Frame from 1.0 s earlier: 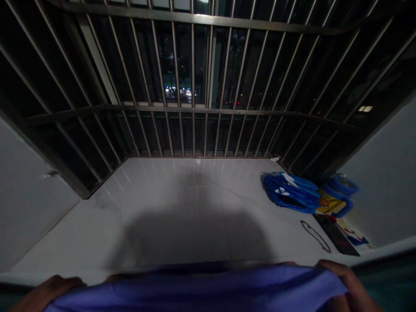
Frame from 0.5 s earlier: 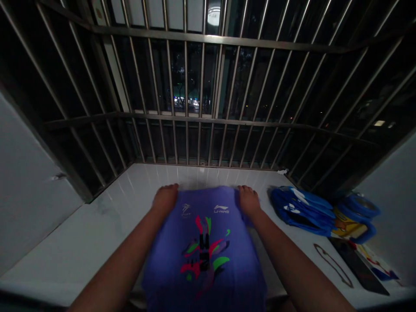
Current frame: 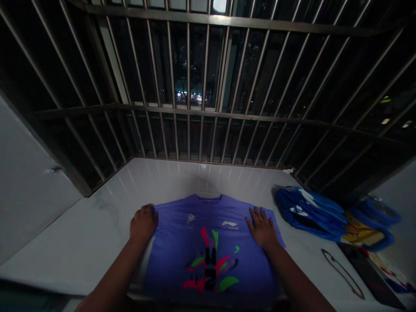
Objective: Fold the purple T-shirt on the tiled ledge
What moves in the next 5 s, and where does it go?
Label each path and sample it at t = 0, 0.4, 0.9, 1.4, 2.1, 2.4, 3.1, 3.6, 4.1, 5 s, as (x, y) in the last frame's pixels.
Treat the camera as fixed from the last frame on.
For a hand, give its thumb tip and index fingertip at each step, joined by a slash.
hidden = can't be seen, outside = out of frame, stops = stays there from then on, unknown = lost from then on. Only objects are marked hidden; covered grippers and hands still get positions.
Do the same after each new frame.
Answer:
purple T-shirt: (211, 249) (208, 250) (214, 251) (212, 252) (211, 253) (206, 248) (205, 248) (208, 233) (208, 235) (216, 237)
left hand: (156, 211)/(152, 206) (169, 204)/(164, 201) (165, 241)/(170, 237) (158, 236)/(164, 234) (204, 236)/(209, 227) (165, 196)/(163, 198) (170, 205)/(174, 197) (175, 182)/(174, 176) (171, 208)/(168, 211) (167, 213)/(171, 209)
right hand: (248, 219)/(251, 209) (210, 233)/(209, 217) (214, 238)/(205, 225) (207, 247)/(197, 245) (234, 223)/(235, 212) (234, 223)/(234, 211) unknown

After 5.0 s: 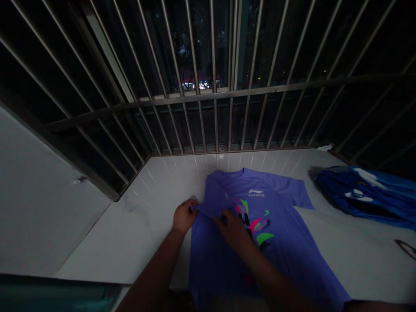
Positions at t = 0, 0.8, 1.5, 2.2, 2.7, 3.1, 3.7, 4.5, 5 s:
purple T-shirt: (254, 232) (253, 236) (244, 230) (248, 231) (249, 235) (248, 230) (246, 217) (246, 223) (246, 222)
left hand: (194, 210)/(198, 205) (193, 209)/(198, 206) (193, 207)/(198, 208) (191, 208)/(198, 209) (195, 216)/(203, 206) (193, 205)/(198, 205) (214, 179)/(215, 181) (219, 184)/(220, 176) (242, 171)/(243, 175)
right hand: (216, 216)/(218, 221) (232, 206)/(231, 204) (222, 174)/(224, 173) (218, 200)/(220, 195) (218, 216)/(216, 214) (215, 223)/(216, 220) (220, 179)/(219, 176) (223, 178)/(222, 172) (294, 185)/(296, 186)

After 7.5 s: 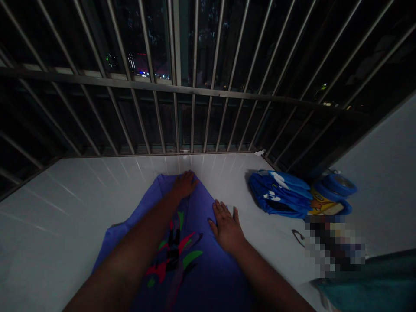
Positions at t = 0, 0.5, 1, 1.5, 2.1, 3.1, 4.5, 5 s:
purple T-shirt: (179, 247) (176, 248) (171, 257) (172, 262) (176, 259) (174, 246) (176, 242) (182, 237)
left hand: (196, 180)/(194, 173) (158, 181)/(155, 182) (142, 200)/(146, 194) (141, 215)/(151, 207) (149, 208)/(150, 201) (153, 196)/(151, 194) (156, 186)/(161, 179) (162, 185)/(165, 177)
right hand: (210, 221)/(211, 206) (190, 175)/(197, 173) (204, 196)/(204, 197) (199, 213)/(202, 208) (203, 200)/(205, 194) (203, 192)/(205, 186) (202, 184)/(205, 175) (201, 182)/(203, 173)

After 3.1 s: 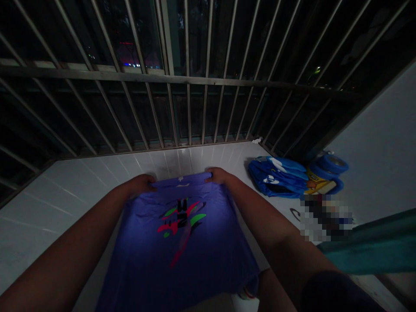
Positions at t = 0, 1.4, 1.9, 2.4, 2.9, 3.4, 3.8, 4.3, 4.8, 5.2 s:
purple T-shirt: (182, 232) (184, 228) (189, 224) (189, 227) (184, 230) (186, 235) stops
left hand: (157, 189)/(154, 187) (159, 180)/(162, 172) (164, 179)/(167, 170) (139, 254)/(146, 241) outside/(117, 306) outside (92, 242)/(94, 249) (91, 234)/(92, 241) stops
right hand: (206, 181)/(206, 176) (204, 174)/(206, 165) (202, 172)/(203, 163) (206, 183)/(203, 173) (249, 277)/(238, 253) (262, 275)/(253, 265) (250, 218)/(250, 207) (251, 217)/(253, 207) (258, 220)/(258, 218) (258, 221)/(259, 220)

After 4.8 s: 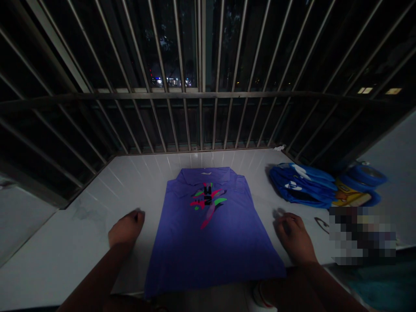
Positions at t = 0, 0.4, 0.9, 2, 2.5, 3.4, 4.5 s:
purple T-shirt: (210, 227) (210, 227) (210, 227) (209, 218) (210, 217) (213, 239) (216, 235)
left hand: (142, 211)/(141, 215) (142, 210)/(140, 217) (142, 211)/(140, 216) (189, 173)/(182, 168) (186, 168)/(185, 164) (178, 238)/(184, 236) (174, 211)/(182, 205)
right hand: (278, 222)/(278, 221) (277, 223)/(279, 224) (277, 223)/(280, 224) (225, 171)/(227, 165) (233, 165)/(233, 162) (248, 230)/(241, 228) (251, 197)/(245, 192)

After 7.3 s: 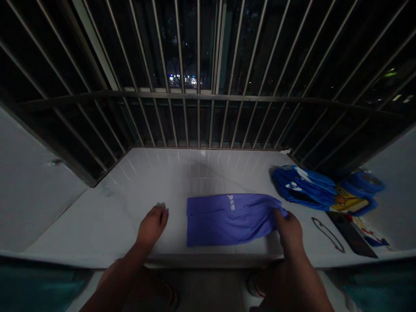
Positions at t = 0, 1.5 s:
purple T-shirt: (233, 219) (223, 214)
right hand: (275, 208)/(276, 214) (236, 215)/(242, 218)

